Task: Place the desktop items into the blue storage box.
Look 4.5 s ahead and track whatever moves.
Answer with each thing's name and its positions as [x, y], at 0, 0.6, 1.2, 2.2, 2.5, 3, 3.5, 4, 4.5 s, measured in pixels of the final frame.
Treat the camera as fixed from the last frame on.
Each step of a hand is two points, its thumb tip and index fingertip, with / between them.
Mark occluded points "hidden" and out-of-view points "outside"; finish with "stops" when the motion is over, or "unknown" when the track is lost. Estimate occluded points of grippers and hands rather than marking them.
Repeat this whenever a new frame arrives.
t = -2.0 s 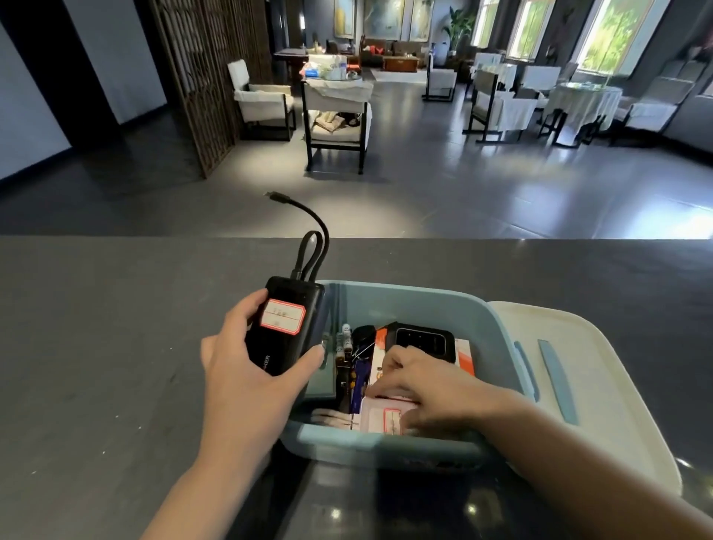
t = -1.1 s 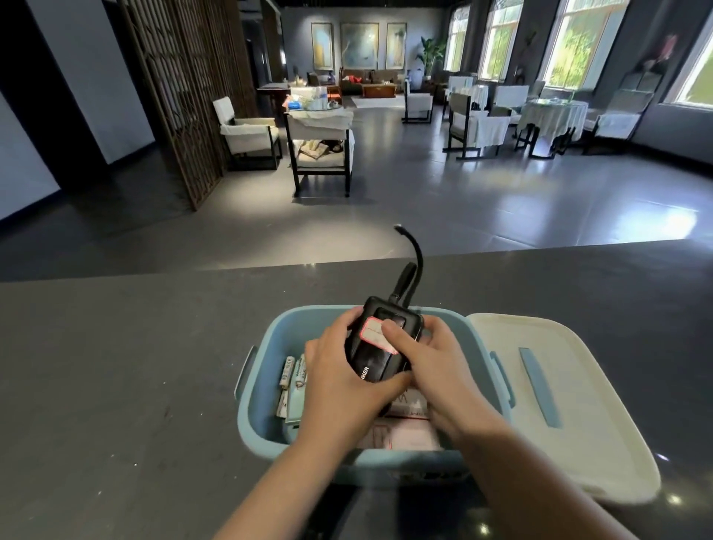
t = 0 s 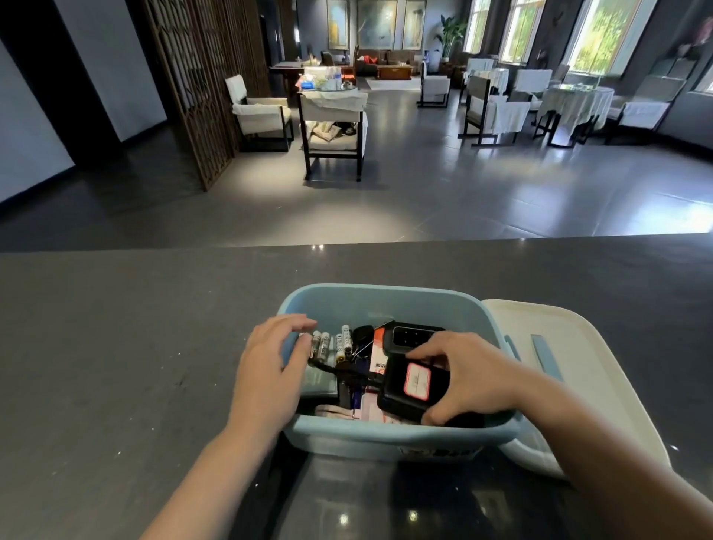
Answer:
black power bank with cable: [423, 387] [396, 407] [412, 402] stops
red round disc with white center: hidden hidden hidden hidden outside outside outside outside [168, 366]
left hand: [303, 336]/[316, 326] [294, 334]/[306, 325] [293, 339]/[302, 332] [300, 339]/[307, 339] [232, 375]/[237, 362] outside outside outside [110, 445]/[111, 426]
right hand: [421, 420]/[399, 360] [380, 410]/[351, 373] [350, 420]/[359, 403] [346, 397]/[345, 371] [314, 364]/[305, 345] outside outside outside [131, 416]/[164, 308]

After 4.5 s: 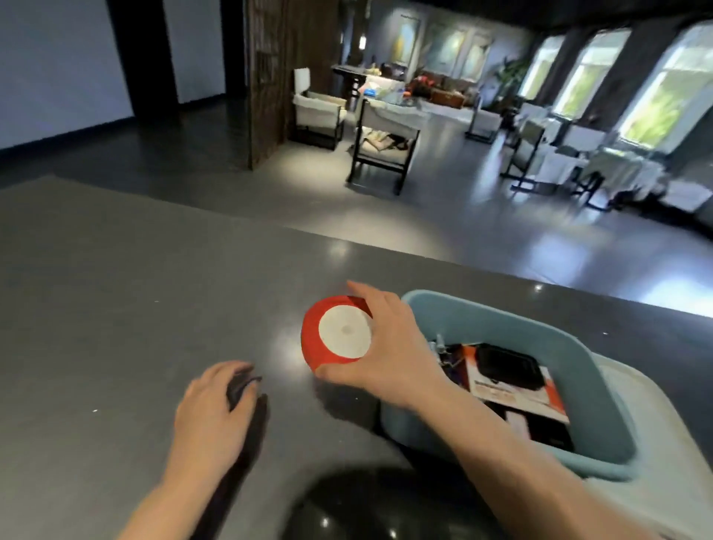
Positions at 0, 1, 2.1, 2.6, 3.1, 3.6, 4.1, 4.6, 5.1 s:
red round disc with white center: [340, 334] [445, 378] [462, 381] [462, 381] [462, 381] hidden hidden hidden hidden
cream lid with blue handle: [657, 445] [657, 445] [657, 445] [642, 439] outside [555, 373] [514, 364] [503, 363] [500, 363]
left hand: [252, 391]/[253, 374] [419, 348]/[426, 334] [655, 447]/[662, 430] [663, 446]/[662, 429] [612, 415]/[607, 400] [451, 345]/[450, 319] [495, 372]/[488, 345] [472, 341]/[458, 313] [534, 361]/[521, 326]
right hand: [316, 371]/[345, 281] [437, 400]/[440, 334] [689, 492]/[697, 475] [632, 417]/[649, 426] outside [554, 363]/[557, 350] [511, 355]/[506, 342] [585, 369]/[611, 367] [597, 369]/[621, 359]

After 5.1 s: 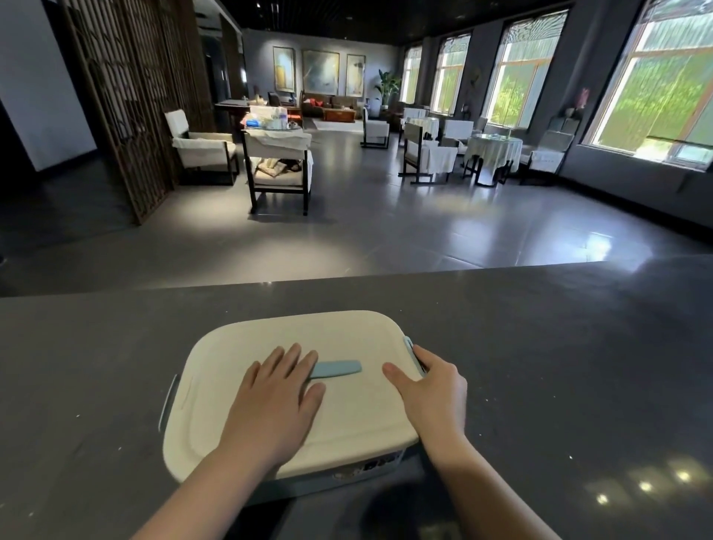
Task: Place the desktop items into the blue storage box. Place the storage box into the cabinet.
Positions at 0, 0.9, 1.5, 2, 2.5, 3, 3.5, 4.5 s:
blue storage box: [317, 479] [317, 479] [317, 479] [317, 479] [317, 479] [330, 515] outside outside
cream lid with blue handle: [301, 386] [320, 384] [317, 384] [317, 384] [307, 385] [328, 417] outside outside
left hand: [319, 377]/[313, 341] [212, 411]/[176, 392] [206, 414]/[185, 392] [208, 410]/[189, 371] [224, 381]/[191, 354] [256, 405]/[218, 366] [490, 489]/[446, 406] outside
right hand: [388, 361]/[417, 341] [280, 391]/[287, 347] [236, 389]/[239, 346] [239, 391]/[243, 348] [368, 358]/[378, 329] [423, 391]/[446, 372] outside unknown

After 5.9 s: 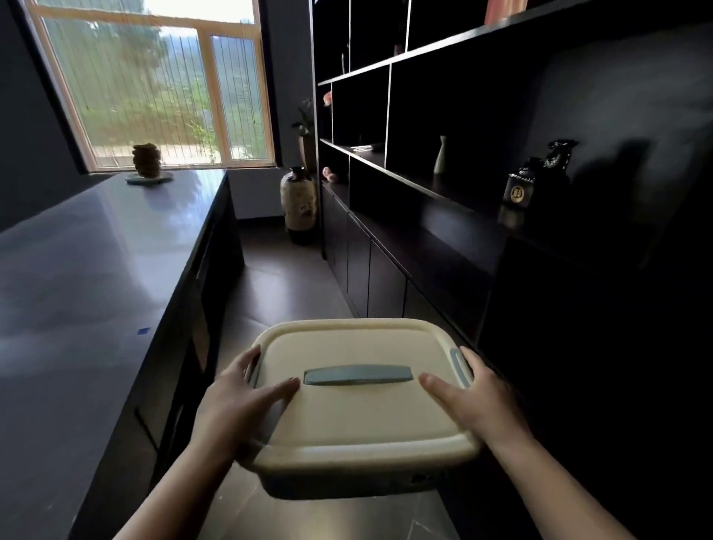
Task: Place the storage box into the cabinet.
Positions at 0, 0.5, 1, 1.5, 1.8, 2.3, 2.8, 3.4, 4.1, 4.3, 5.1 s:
blue storage box: [362, 481] [367, 319] [340, 261] [346, 233] [357, 223] [361, 214] [361, 206] [359, 203] hidden hidden hidden
cream lid with blue handle: [359, 387] [366, 270] [343, 228] [352, 208] [365, 202] [373, 199] [371, 192] [370, 193] hidden hidden hidden
left hand: [301, 382]/[264, 339] [333, 266]/[309, 251] [318, 225]/[304, 216] [337, 206]/[329, 198] [352, 202]/[346, 194] [371, 204]/[372, 199] [370, 206]/[376, 208] [381, 219]/[390, 220] [353, 325]/[367, 337] [405, 380]/[420, 397] unknown
right hand: [420, 378]/[458, 346] [402, 266]/[427, 257] [368, 227]/[390, 223] [375, 211]/[396, 211] [383, 210]/[406, 209] [378, 212]/[404, 216] [383, 210]/[400, 214] [380, 226]/[395, 227] [322, 338]/[324, 357] [352, 400]/[353, 435] unknown

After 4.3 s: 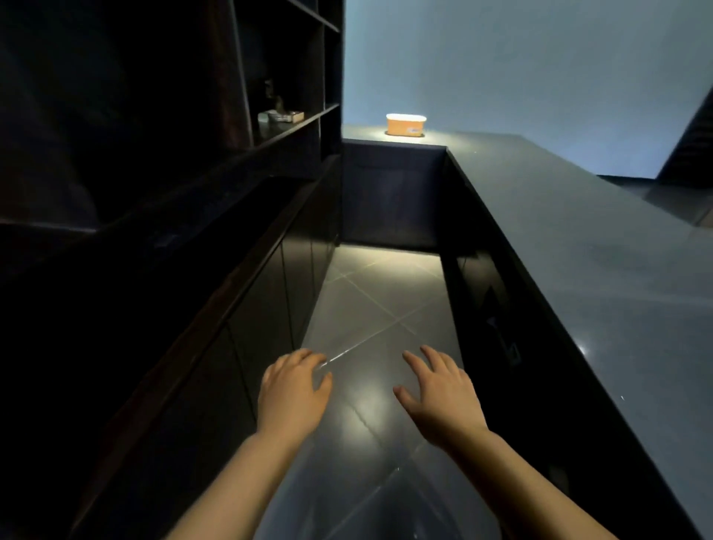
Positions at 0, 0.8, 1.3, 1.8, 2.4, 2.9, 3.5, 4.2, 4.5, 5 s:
orange storage box with cream lid: [405, 125] [405, 125] [405, 125] [405, 125] [405, 125] [405, 125] [406, 128] [404, 127] [390, 129] [372, 137]
left hand: [330, 370]/[328, 351] [376, 213]/[375, 208] [368, 178]/[367, 175] [386, 153]/[385, 152] [385, 139]/[385, 138] [394, 121]/[394, 120] [397, 117]/[389, 115] [395, 117]/[385, 115] [385, 119]/[369, 118] [381, 128]/[369, 129]
right hand: [393, 380]/[405, 342] [412, 216]/[420, 206] [394, 179]/[400, 173] [406, 158]/[412, 154] [403, 139]/[406, 135] [413, 126]/[417, 123] [417, 119]/[424, 118] [412, 116]/[419, 117] [398, 118]/[400, 117] [377, 121]/[360, 119]

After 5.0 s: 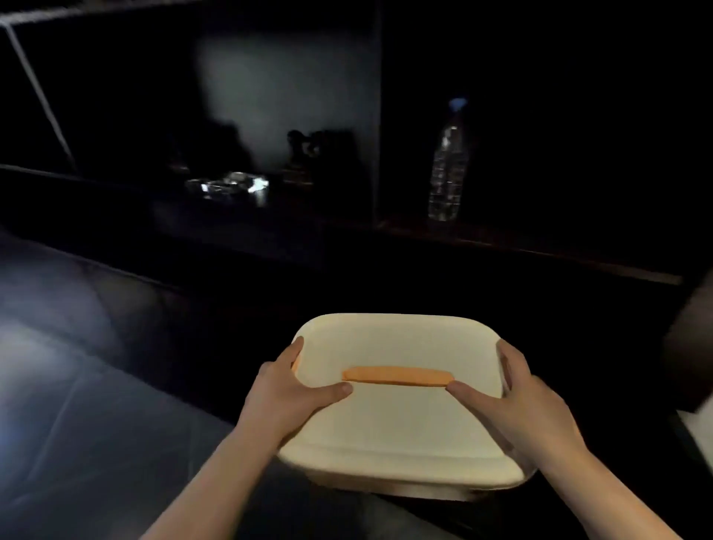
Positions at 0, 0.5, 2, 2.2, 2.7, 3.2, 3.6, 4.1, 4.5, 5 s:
orange storage box with cream lid: [401, 401] [20, 374] outside outside outside outside outside outside outside outside
left hand: [351, 387]/[300, 331] outside outside outside outside outside outside outside outside outside
right hand: [448, 383]/[498, 335] [69, 324]/[108, 295] outside outside outside outside outside outside outside outside

